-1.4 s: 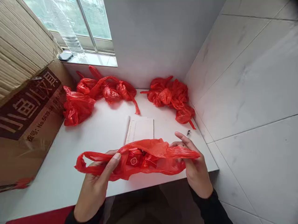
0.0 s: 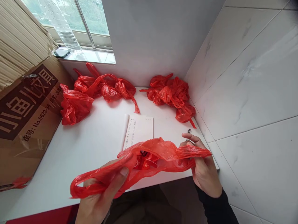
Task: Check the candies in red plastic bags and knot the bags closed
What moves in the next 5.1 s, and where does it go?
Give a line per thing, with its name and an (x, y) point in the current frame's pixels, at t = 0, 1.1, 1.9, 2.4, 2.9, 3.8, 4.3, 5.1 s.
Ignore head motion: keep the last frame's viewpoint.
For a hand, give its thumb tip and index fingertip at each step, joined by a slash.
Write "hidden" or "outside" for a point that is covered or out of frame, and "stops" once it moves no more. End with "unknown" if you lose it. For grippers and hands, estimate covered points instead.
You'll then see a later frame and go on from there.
red plastic bag of candies: (145, 162) (147, 159) (144, 159) (138, 183) (137, 183) (137, 185) (142, 176) (139, 165)
left hand: (124, 173)/(128, 163) (120, 179)/(124, 166) (105, 166)/(116, 166) unknown
right hand: (190, 144)/(184, 136) (200, 159)/(193, 139) (191, 163)/(184, 158) (152, 207)/(145, 206) (168, 198)/(164, 201) (153, 171)/(151, 173) (167, 164)/(162, 160) (148, 174)/(144, 167)

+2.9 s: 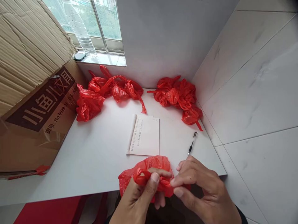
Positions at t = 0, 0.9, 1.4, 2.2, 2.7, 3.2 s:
red plastic bag of candies: (146, 176) (146, 178) (149, 172) (145, 162) stops
left hand: (159, 180)/(166, 184) (154, 185)/(163, 169) (132, 187)/(137, 168) (144, 175)/(148, 158) stops
right hand: (176, 191)/(173, 193) (160, 167)/(158, 169) (173, 163)/(168, 158) (154, 171)/(150, 164) (151, 169)/(148, 161) (151, 170)/(148, 164)

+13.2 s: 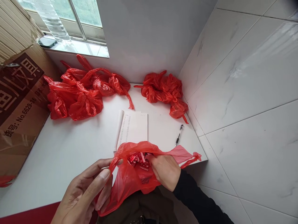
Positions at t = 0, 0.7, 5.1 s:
red plastic bag of candies: (137, 171) (141, 172) (126, 172)
right hand: (156, 166)/(150, 163) (165, 168)/(160, 169) (137, 165)/(128, 167)

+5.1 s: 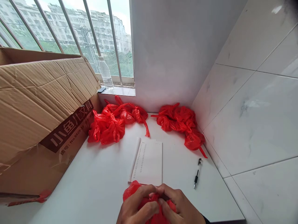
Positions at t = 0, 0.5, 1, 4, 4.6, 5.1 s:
red plastic bag of candies: (147, 204) (151, 200) (150, 195) (131, 130) stops
red plastic bag of candies: (165, 122) (165, 122) (165, 122) (165, 122) (163, 128) (156, 153)
right hand: (158, 198)/(149, 199) (175, 183)/(172, 189) (170, 189)/(164, 185) unknown

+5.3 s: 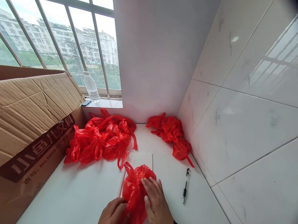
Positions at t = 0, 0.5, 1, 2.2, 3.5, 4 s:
red plastic bag of candies: (138, 190) (132, 217) (130, 219) outside outside outside
right hand: (146, 199)/(142, 181) (152, 211)/(147, 198) (157, 219)/(152, 199) outside/(142, 219) (150, 217)/(154, 185) outside

